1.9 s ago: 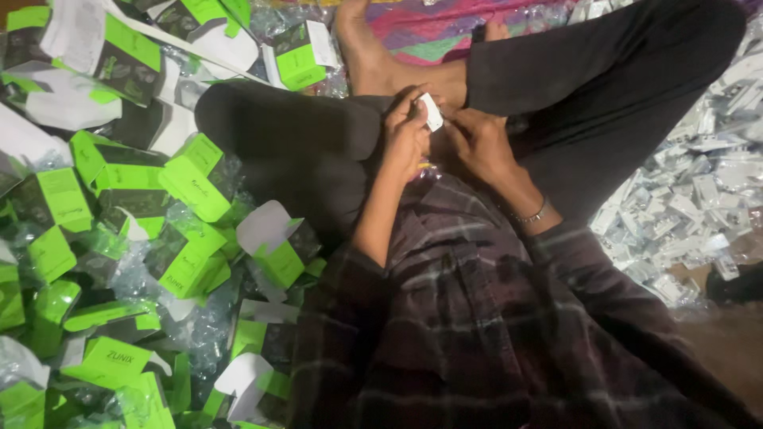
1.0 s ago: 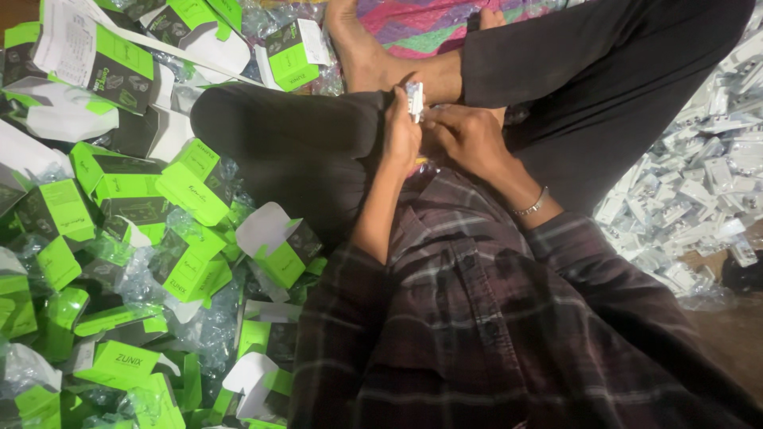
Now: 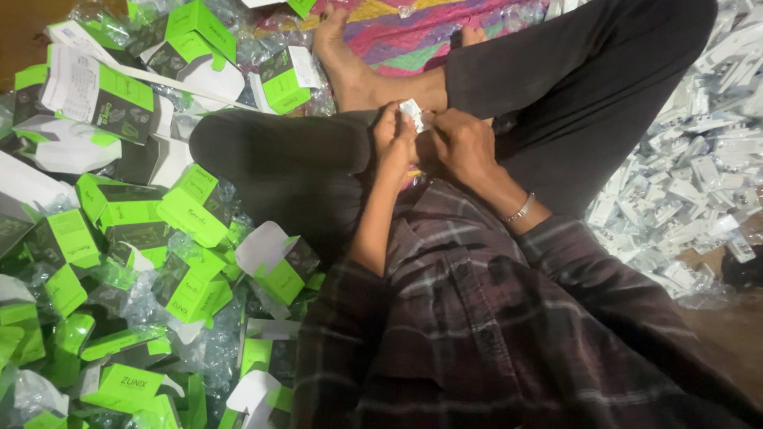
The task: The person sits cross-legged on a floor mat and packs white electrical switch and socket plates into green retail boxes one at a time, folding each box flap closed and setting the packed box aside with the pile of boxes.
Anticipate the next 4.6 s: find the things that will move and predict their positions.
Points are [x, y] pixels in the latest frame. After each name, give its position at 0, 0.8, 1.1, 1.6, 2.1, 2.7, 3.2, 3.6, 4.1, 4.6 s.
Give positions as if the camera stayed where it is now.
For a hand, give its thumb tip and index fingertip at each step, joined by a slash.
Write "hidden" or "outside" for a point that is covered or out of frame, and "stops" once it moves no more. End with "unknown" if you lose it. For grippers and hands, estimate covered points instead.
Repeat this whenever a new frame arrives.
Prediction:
left hand: [411, 114]/[411, 102] [403, 116]/[403, 103] [388, 109]/[395, 102] [407, 116]/[414, 106] [412, 115]/[414, 107] [412, 118]/[422, 106] [409, 118]/[411, 100] [401, 114]/[407, 93] [407, 114]/[412, 95] [426, 120]/[425, 96]
right hand: [432, 130]/[435, 127] [432, 128]/[424, 112] [424, 152]/[420, 144] [425, 130]/[427, 117] [424, 129]/[430, 127] [430, 116]/[438, 118] [436, 107]/[432, 96] [415, 126]/[421, 117] [434, 110]/[430, 106] [447, 95]/[442, 101]

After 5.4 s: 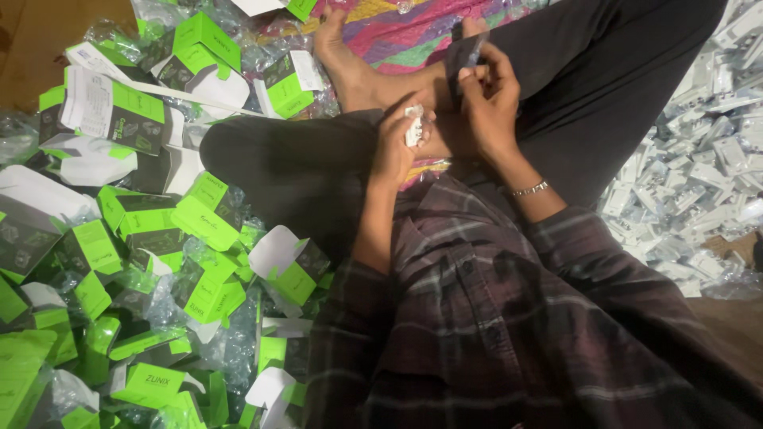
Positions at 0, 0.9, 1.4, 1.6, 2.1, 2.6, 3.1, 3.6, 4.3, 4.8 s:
white switch module: hidden hidden hidden hidden hidden hidden hidden [730, 94] [462, 86] [445, 88]
clear plastic wrapper: [472, 55] [413, 84] [413, 84] [413, 84] [413, 84] hidden hidden hidden hidden hidden
left hand: [409, 112]/[425, 92] [411, 109]/[423, 102] [416, 101]/[425, 108] [411, 101]/[420, 97] [392, 99]/[408, 84] [398, 97]/[402, 82] [316, 91]/[304, 68] [202, 110]/[194, 105] [376, 88]/[349, 62] [363, 81]/[352, 71]
right hand: [463, 72]/[474, 45] [423, 126]/[422, 116] outside [416, 87]/[416, 79] [421, 140]/[400, 120] [730, 59]/[761, 36] [639, 104]/[666, 86] [707, 84]/[732, 61] [458, 87]/[459, 64] [449, 82]/[441, 72]

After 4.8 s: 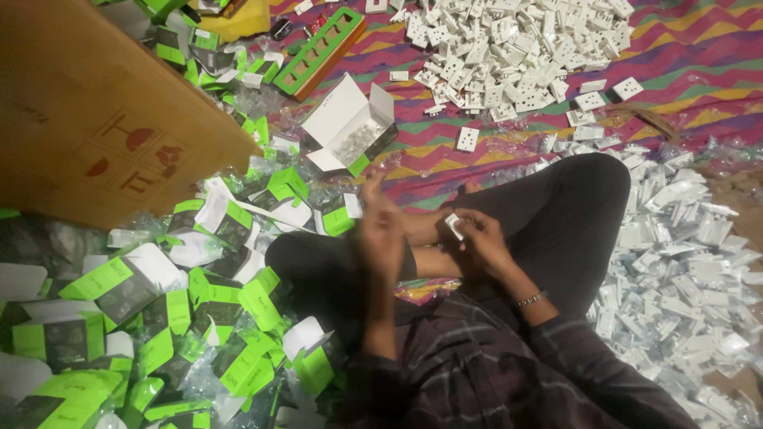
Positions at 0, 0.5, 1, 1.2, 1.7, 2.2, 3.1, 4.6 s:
white switch module: [454, 225] [431, 235] [434, 240] [433, 240] [430, 239] [433, 242] [427, 236] [433, 240]
left hand: [396, 212]/[389, 206] [423, 221]/[432, 215] [429, 228]/[434, 222] [427, 229]/[434, 223] [421, 226]/[424, 224] [428, 233]/[433, 228] [423, 236]/[418, 223] [440, 238]/[444, 240]
right hand: [457, 221]/[451, 215] [448, 233]/[444, 223] [445, 245]/[442, 239] [442, 245]/[440, 239] [444, 242]/[445, 232] [440, 246]/[445, 242] [436, 246]/[437, 229] [450, 234]/[445, 233]

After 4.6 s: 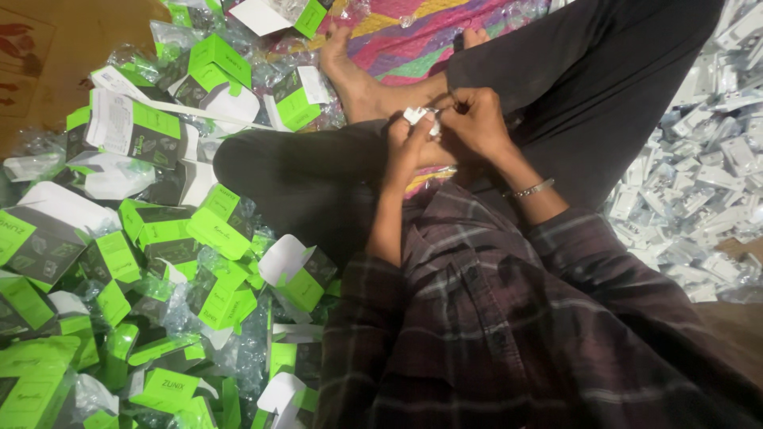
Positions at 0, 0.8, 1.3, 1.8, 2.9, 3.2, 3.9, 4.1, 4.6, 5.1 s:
white switch module: [421, 119] [413, 112] [412, 115] [412, 117] [405, 112] [411, 104] [396, 102] [391, 102] [393, 99] [398, 106]
left hand: [429, 116]/[436, 118] [415, 108]/[417, 115] [424, 113]/[425, 102] [423, 109]/[426, 113] [415, 99]/[403, 86] [416, 101]/[415, 95] [405, 101]/[391, 84] [399, 98]/[385, 83] [397, 99]/[388, 84] [392, 93]/[396, 87]
right hand: [442, 111]/[435, 109] [438, 112]/[446, 108] [438, 110]/[438, 99] [433, 117]/[432, 104] [415, 112]/[420, 98] [425, 86]/[424, 85] [410, 91]/[415, 86] [412, 90]/[415, 84] [416, 86]/[416, 93] [416, 94]/[415, 78]

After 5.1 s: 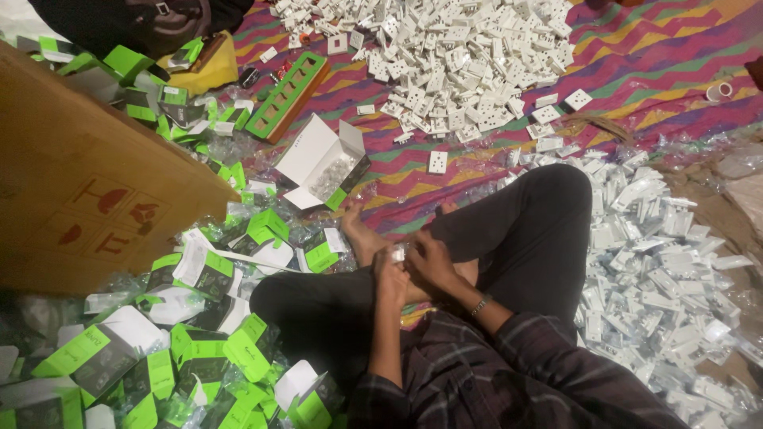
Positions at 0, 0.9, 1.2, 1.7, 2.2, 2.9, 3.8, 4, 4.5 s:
white switch module: [398, 254] [402, 278] hidden hidden hidden hidden hidden hidden hidden
left hand: [393, 245]/[396, 242] [377, 246]/[385, 246] [379, 246]/[385, 248] [178, 354]/[171, 350] [263, 306]/[253, 296] [424, 271]/[420, 269] [403, 262]/[405, 251] [412, 261]/[404, 248] [406, 261]/[410, 256]
right hand: [411, 245]/[410, 234] [414, 278]/[412, 275] [467, 195]/[472, 175] [590, 255]/[617, 223] [594, 263]/[594, 253] [595, 296]/[595, 275] [435, 275]/[431, 270] [435, 273]/[420, 258] [429, 280]/[415, 268]

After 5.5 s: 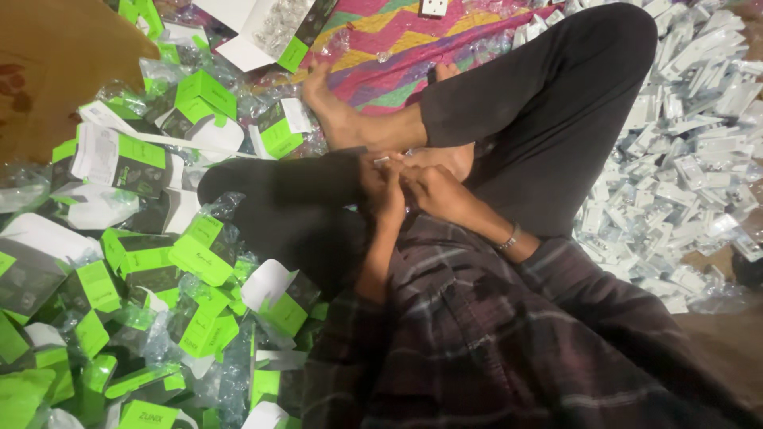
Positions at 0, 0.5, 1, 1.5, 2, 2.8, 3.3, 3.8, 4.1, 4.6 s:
white switch module: [383, 161] [376, 159] [392, 157] [391, 159] [387, 165] [400, 162] [393, 154] [401, 154] [401, 151] [408, 150]
left hand: [390, 162]/[386, 158] [383, 158]/[381, 154] [395, 153]/[395, 149] [398, 158]/[397, 158] [379, 153]/[385, 154] [392, 148]/[404, 149] [402, 151]/[399, 146] [401, 158]/[392, 138] [401, 155]/[397, 142] [409, 155]/[404, 142]
right hand: [405, 183]/[390, 170] [408, 181]/[388, 162] [411, 178]/[397, 153] [408, 184]/[398, 170] [412, 194]/[395, 164] [406, 167]/[415, 167] [411, 159]/[418, 157] [421, 136]/[429, 140] [408, 151]/[414, 147] [421, 132]/[417, 143]

